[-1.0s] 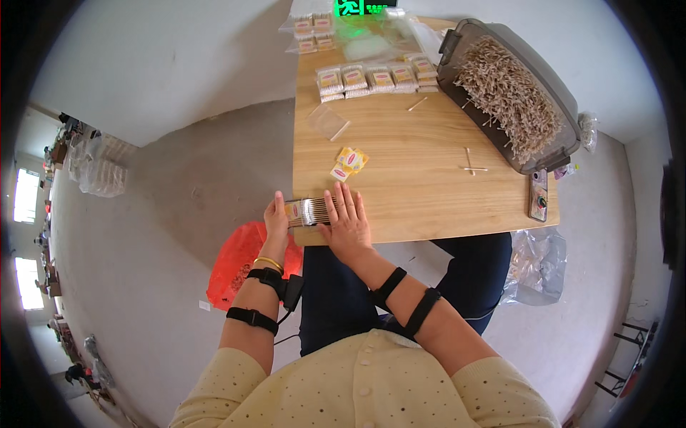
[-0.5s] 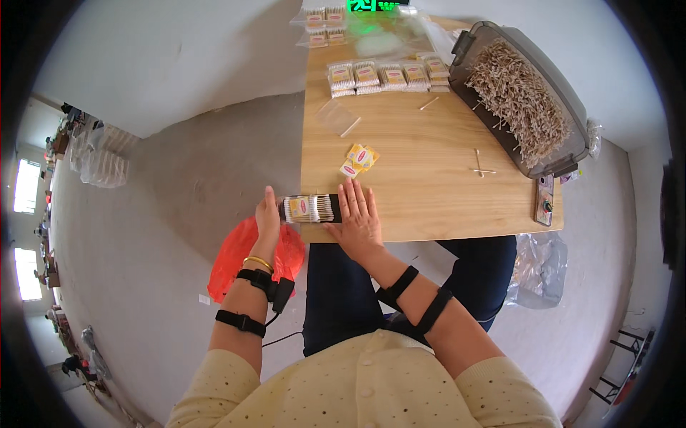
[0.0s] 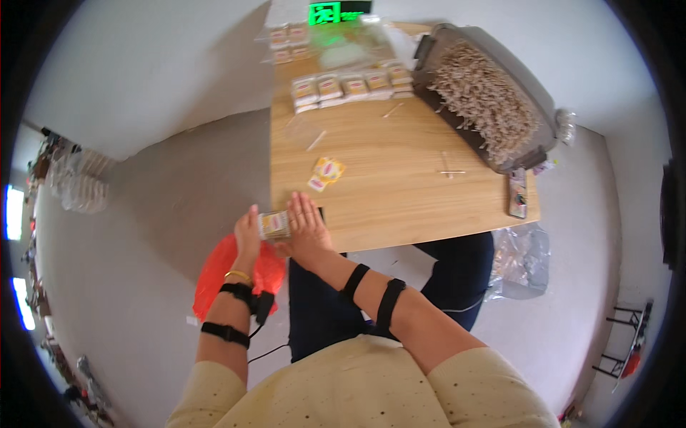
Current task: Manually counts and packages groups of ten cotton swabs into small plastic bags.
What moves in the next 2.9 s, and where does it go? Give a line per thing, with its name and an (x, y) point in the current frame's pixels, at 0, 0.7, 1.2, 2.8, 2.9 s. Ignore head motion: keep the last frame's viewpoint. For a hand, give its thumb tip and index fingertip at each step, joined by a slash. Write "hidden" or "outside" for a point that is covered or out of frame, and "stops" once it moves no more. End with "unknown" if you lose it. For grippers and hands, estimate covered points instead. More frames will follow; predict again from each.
pair of cotton swabs: (448, 169) (388, 172) (380, 186) (383, 194) (384, 194)
single cotton swab: (392, 110) (392, 110) (384, 118) (394, 126) (393, 126)
left hand: (253, 205)/(256, 222) (372, 200)/(369, 174) (376, 204)/(371, 170) stops
right hand: (277, 245)/(291, 201) (390, 177)/(391, 173) (382, 119)/(381, 109) (381, 142)/(397, 117) (378, 145)/(391, 119)

